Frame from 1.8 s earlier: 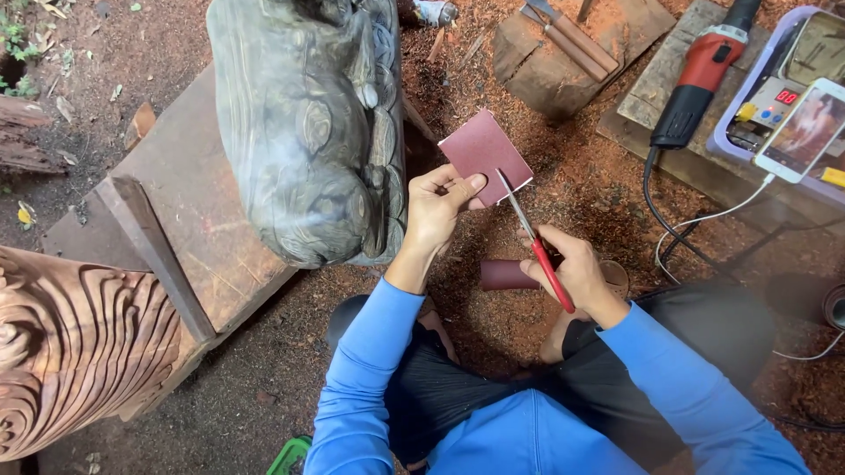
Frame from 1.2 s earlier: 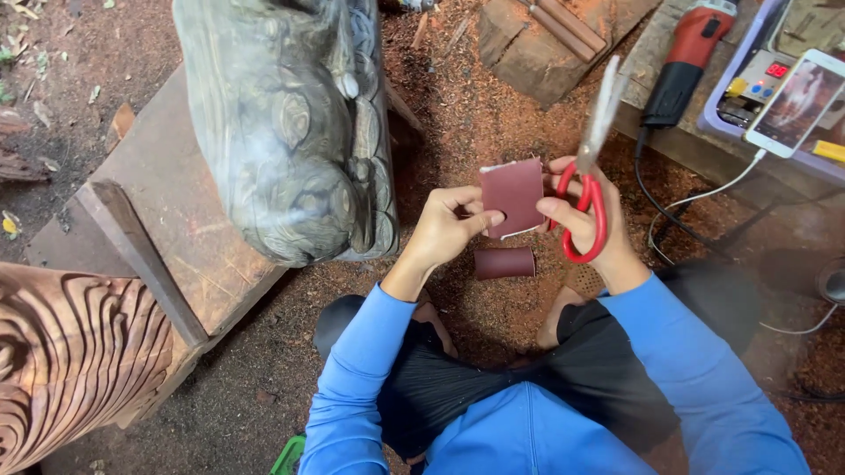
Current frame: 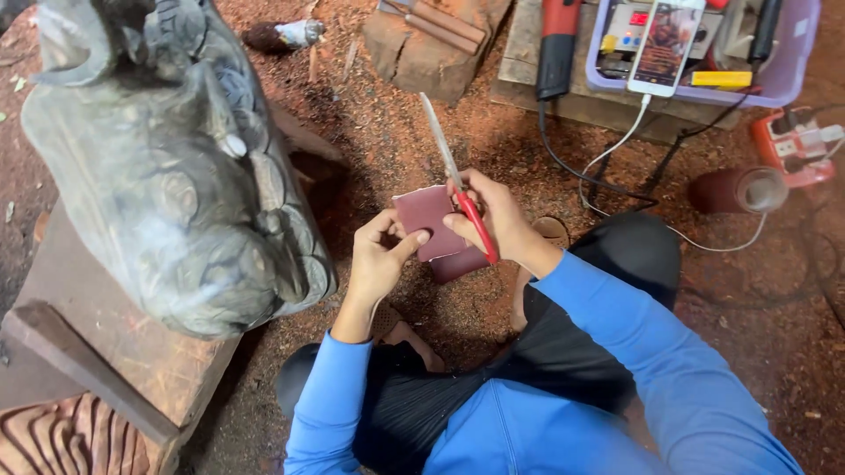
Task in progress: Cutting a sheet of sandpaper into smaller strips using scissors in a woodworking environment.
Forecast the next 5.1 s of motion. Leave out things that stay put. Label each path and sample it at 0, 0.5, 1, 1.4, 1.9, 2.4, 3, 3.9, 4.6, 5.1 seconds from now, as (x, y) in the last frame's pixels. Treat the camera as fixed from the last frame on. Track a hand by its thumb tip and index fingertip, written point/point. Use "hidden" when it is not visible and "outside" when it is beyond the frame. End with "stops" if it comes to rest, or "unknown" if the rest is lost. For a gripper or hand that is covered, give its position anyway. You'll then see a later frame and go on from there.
red-handled scissors: (458, 187) (445, 197) (444, 195) (442, 197) (459, 182) (449, 221) (443, 230) (445, 231) (437, 229) (410, 233)
maroon sandpaper sheet: (430, 222) (426, 224) (426, 227) (424, 228) (412, 209) (341, 176) (373, 175) (375, 177) (369, 177) (400, 201)
left hand: (426, 232)/(418, 230) (425, 231)/(414, 236) (420, 233)/(415, 232) (425, 235)/(421, 233) (416, 223)/(408, 213) (350, 192)/(337, 190) (385, 188)/(372, 184) (386, 191)/(373, 187) (379, 191)/(365, 188) (405, 217)/(398, 212)
right hand: (446, 216)/(449, 191) (440, 222)/(438, 189) (438, 221)/(435, 189) (437, 225)/(434, 194) (445, 209)/(446, 183) (436, 247)/(434, 211) (443, 261)/(435, 225) (454, 261)/(438, 224) (452, 258)/(435, 231) (423, 244)/(413, 209)

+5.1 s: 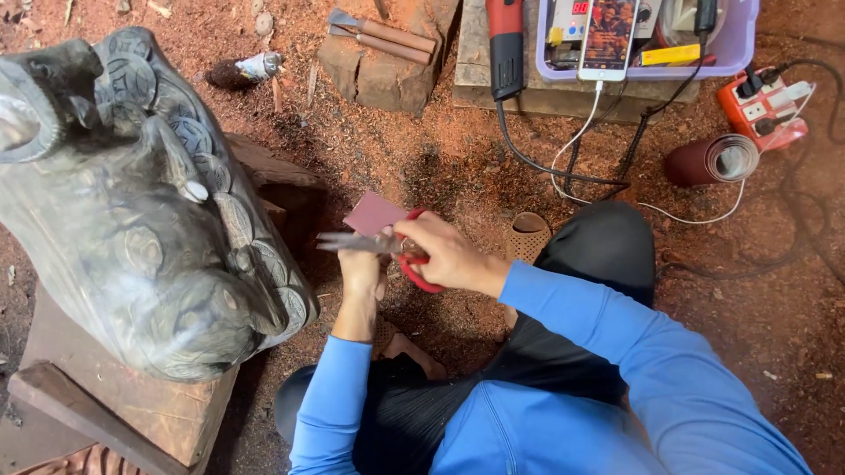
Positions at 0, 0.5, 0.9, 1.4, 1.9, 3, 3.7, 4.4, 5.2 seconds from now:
red-handled scissors: (388, 247) (377, 272) (412, 191) (421, 193) (415, 259) (415, 266) (420, 265) (422, 269) (551, 376)
maroon sandpaper sheet: (375, 216) (378, 229) (376, 218) (370, 223) (303, 214) (312, 215) (312, 214) (309, 221) (359, 222)
left hand: (381, 231)/(375, 227) (382, 240)/(380, 236) (376, 234)/(388, 231) (380, 236)/(377, 230) (308, 229)/(310, 218) (319, 230)/(319, 223) (321, 230)/(320, 226) (321, 237)/(317, 224) (370, 244)/(371, 229)
right hand: (403, 256)/(387, 223) (396, 262)/(374, 246) (400, 215)/(403, 188) (404, 220)/(408, 192) (421, 288)/(409, 286) (423, 295)/(408, 289) (431, 293)/(413, 286) (447, 306)/(419, 294) (602, 360)/(591, 352)

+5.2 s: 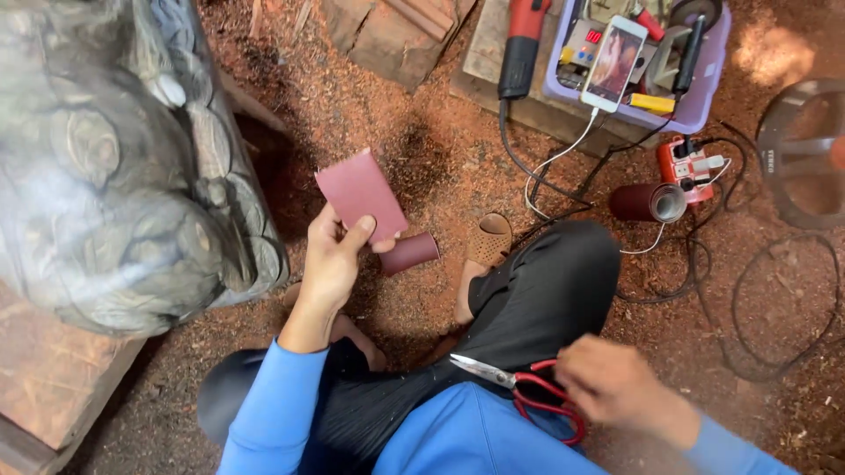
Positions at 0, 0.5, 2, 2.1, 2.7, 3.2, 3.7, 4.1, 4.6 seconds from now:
red-handled scissors: (518, 384) (536, 403) stops
maroon sandpaper sheet: (362, 197) (360, 208) (363, 228) (361, 228) (412, 143) (342, 197) (367, 202) (314, 209) (391, 253)
small maroon sandpaper scrap: hidden hidden hidden hidden (370, 217) hidden hidden hidden (334, 232)
left hand: (369, 222)/(373, 207) (367, 225)/(363, 226) (371, 251)/(382, 266) (369, 250)/(381, 267) (398, 244)/(365, 223) (349, 211)/(352, 206) (375, 228)/(376, 248) (329, 245)/(341, 249) (364, 280)/(377, 290)
right hand: (566, 373)/(558, 365) (563, 183)/(570, 187) (376, 264)/(386, 282) (379, 262)/(385, 276) (415, 183)/(416, 193) (397, 216)/(388, 210) (393, 226)/(400, 238) (457, 231)/(434, 218) (416, 232)/(403, 214)

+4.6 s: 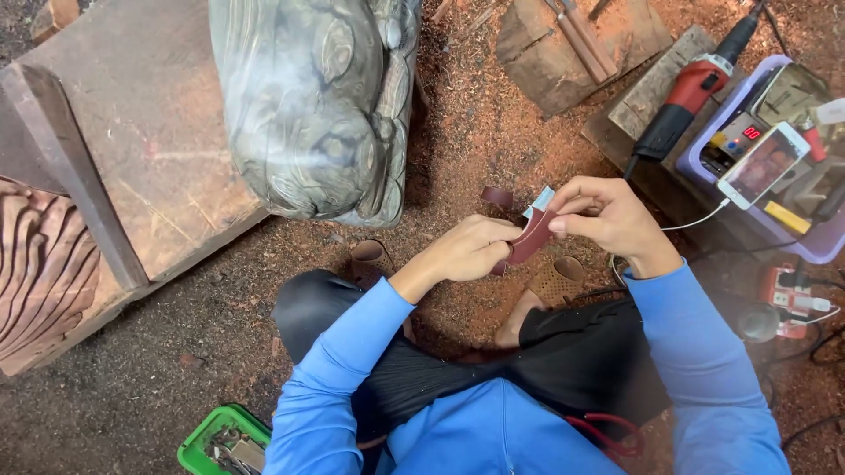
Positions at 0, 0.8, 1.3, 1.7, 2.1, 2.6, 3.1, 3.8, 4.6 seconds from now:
maroon sandpaper sheet: (531, 236) (523, 203) (533, 197) (536, 194) (530, 193) (528, 196) (530, 198) (536, 217) (494, 153)
left hand: (506, 248)/(510, 262) (513, 218)/(515, 211) (510, 220)/(510, 187) (507, 205)/(508, 175) (501, 196)/(500, 171) (497, 197)/(495, 176) (493, 195)/(496, 182) (528, 215)/(533, 207) (475, 163)/(479, 151)
right hand: (554, 229)/(550, 209) (549, 198)/(560, 176) (567, 187)/(578, 174) (568, 193)/(582, 179) (566, 195)/(577, 184) (566, 204)/(573, 196) (570, 199)/(567, 180) (533, 204)/(533, 183) (591, 444)/(585, 415)

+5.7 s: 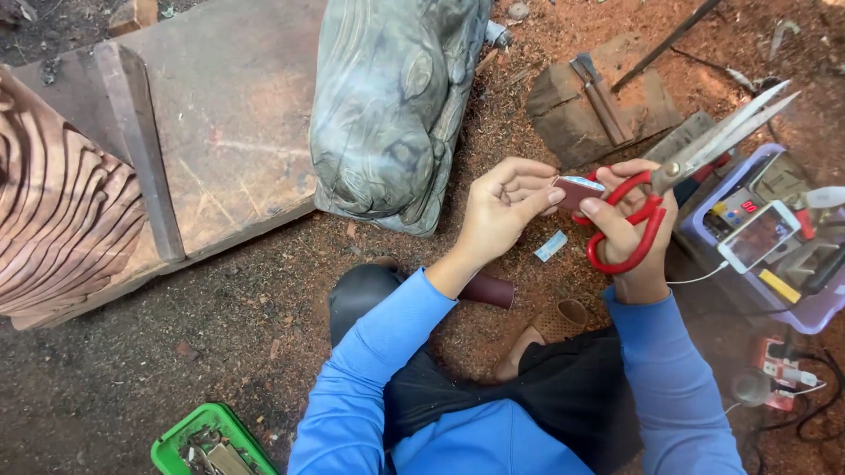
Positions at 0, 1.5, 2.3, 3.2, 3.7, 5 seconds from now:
red-handled scissors: (664, 178) (578, 214) (576, 218) (579, 219) (586, 222) (617, 198)
maroon sandpaper sheet: (577, 193) (530, 177) (529, 183) (538, 185) (540, 193) (557, 200)
left hand: (556, 194)/(550, 172) (537, 172)/(543, 173) (539, 180)/(546, 180) (541, 182)/(550, 180) (542, 189)/(547, 186) (545, 193)/(545, 195)
right hand: (579, 204)/(620, 171) (544, 258)/(536, 190) (547, 267)/(534, 195) (546, 267)/(534, 199) (550, 272)/(535, 226) (574, 241)/(568, 190)

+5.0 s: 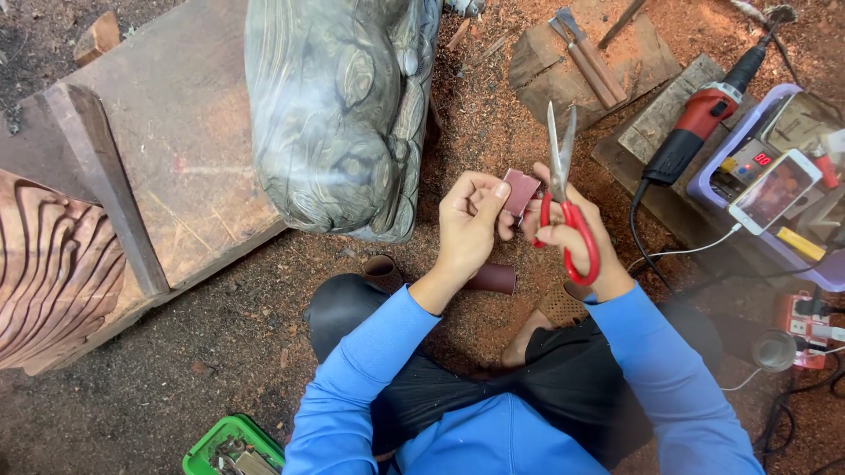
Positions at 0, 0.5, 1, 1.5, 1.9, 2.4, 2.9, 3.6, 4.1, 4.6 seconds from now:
red-handled scissors: (558, 195) (581, 189) (509, 225) (514, 220) (513, 219) (561, 205) (593, 183) (612, 180) (605, 174) (619, 182)
maroon sandpaper sheet: (519, 191) (532, 201) (489, 160) (501, 168) (498, 168) (491, 184) (534, 215) (541, 197) (538, 202) (476, 192)
left hand: (505, 186)/(506, 188) (518, 203)/(515, 198) (481, 167)/(477, 166) (490, 172)/(487, 174) (488, 173)/(485, 174) (489, 189)/(481, 189) (532, 236)/(527, 205) (529, 218)/(515, 188) (514, 212)/(508, 191) (483, 199)/(464, 180)
right hand: (541, 233)/(532, 178) (540, 208)/(569, 153) (484, 243)/(489, 197) (505, 256)/(492, 207) (515, 246)/(496, 206) (536, 229)/(533, 195) (559, 219)/(570, 169) (572, 204)/(597, 160) (575, 203)/(595, 150) (592, 201)/(610, 169)

